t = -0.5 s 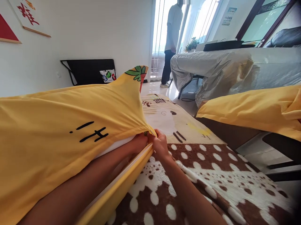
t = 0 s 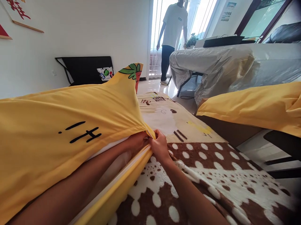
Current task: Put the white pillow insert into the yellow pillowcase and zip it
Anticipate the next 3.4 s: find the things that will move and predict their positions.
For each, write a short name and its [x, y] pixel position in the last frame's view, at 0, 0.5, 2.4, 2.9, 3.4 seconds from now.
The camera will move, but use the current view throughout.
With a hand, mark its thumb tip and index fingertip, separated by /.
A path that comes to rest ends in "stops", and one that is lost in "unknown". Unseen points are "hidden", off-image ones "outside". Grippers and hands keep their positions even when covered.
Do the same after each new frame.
yellow pillowcase: [61, 144] [61, 144] [58, 145] [80, 154] [59, 171]

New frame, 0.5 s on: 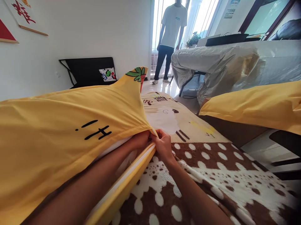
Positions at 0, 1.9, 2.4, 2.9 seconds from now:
yellow pillowcase: [66, 144] [64, 144] [84, 153] [65, 169]

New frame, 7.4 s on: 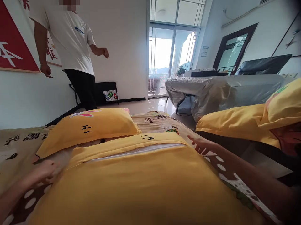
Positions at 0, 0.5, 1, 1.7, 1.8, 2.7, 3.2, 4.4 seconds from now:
yellow pillowcase: [136, 181] [139, 177] [135, 181] [140, 190] [140, 190] [127, 160] [124, 157] [115, 214]
white pillow insert: [134, 151] [137, 161] [135, 151] [139, 154] [139, 153] [138, 168] hidden [126, 169]
right hand: [186, 136]/[192, 147] [172, 134]/[174, 137] [172, 123]/[171, 120] [167, 151]/[164, 139] [171, 148]/[168, 139] [185, 143]/[181, 147] [190, 162]/[184, 161] [180, 156]/[183, 158]

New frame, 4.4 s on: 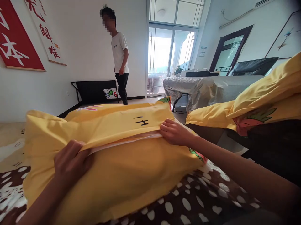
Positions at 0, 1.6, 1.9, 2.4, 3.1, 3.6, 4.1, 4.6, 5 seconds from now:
yellow pillowcase: [118, 162] [119, 131] [115, 133] [124, 142] [132, 164] [127, 155] [123, 155] [122, 152] [124, 148]
white pillow insert: [125, 141] [125, 140] [122, 152] [116, 109] [123, 122] [126, 128] [121, 129] [132, 127] [130, 128]
right hand: [161, 131]/[164, 134] [156, 134]/[160, 136] [154, 149]/[156, 143] [168, 102]/[168, 103] [173, 130]/[172, 132] [160, 138]/[157, 128] [145, 133]/[143, 126] [104, 133]/[105, 134] [97, 136]/[95, 137]

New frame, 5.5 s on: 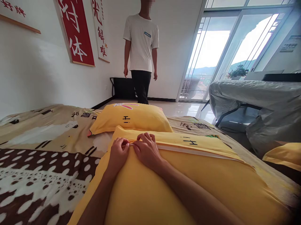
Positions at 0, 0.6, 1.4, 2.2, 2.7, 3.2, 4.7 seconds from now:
yellow pillowcase: [174, 181] [173, 182] [172, 182] [169, 184] [170, 185] [167, 181] [180, 175]
white pillow insert: [183, 151] [184, 151] [181, 151] [179, 150] [179, 150] [194, 151] hidden
left hand: [128, 143]/[129, 144] [127, 142]/[129, 142] [128, 140]/[129, 143] [127, 140]/[128, 144] [127, 141]/[128, 144] [125, 140]/[129, 144] [171, 151]/[177, 149]
right hand: [134, 145]/[133, 146] [136, 143]/[133, 143] [135, 144]/[131, 144] [132, 140]/[132, 144] [136, 141]/[137, 144] [153, 146]/[154, 150] [187, 154]/[183, 155]

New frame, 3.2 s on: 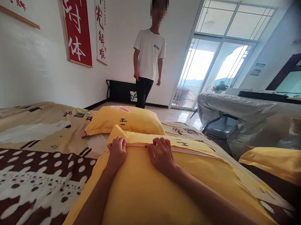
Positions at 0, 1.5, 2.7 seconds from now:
yellow pillowcase: [162, 178] [174, 173] [183, 173]
left hand: [124, 140]/[127, 145] [166, 151]/[171, 150] [172, 147]/[170, 152]
right hand: [151, 147]/[151, 151] [180, 154]/[176, 155] [206, 156]/[205, 160]

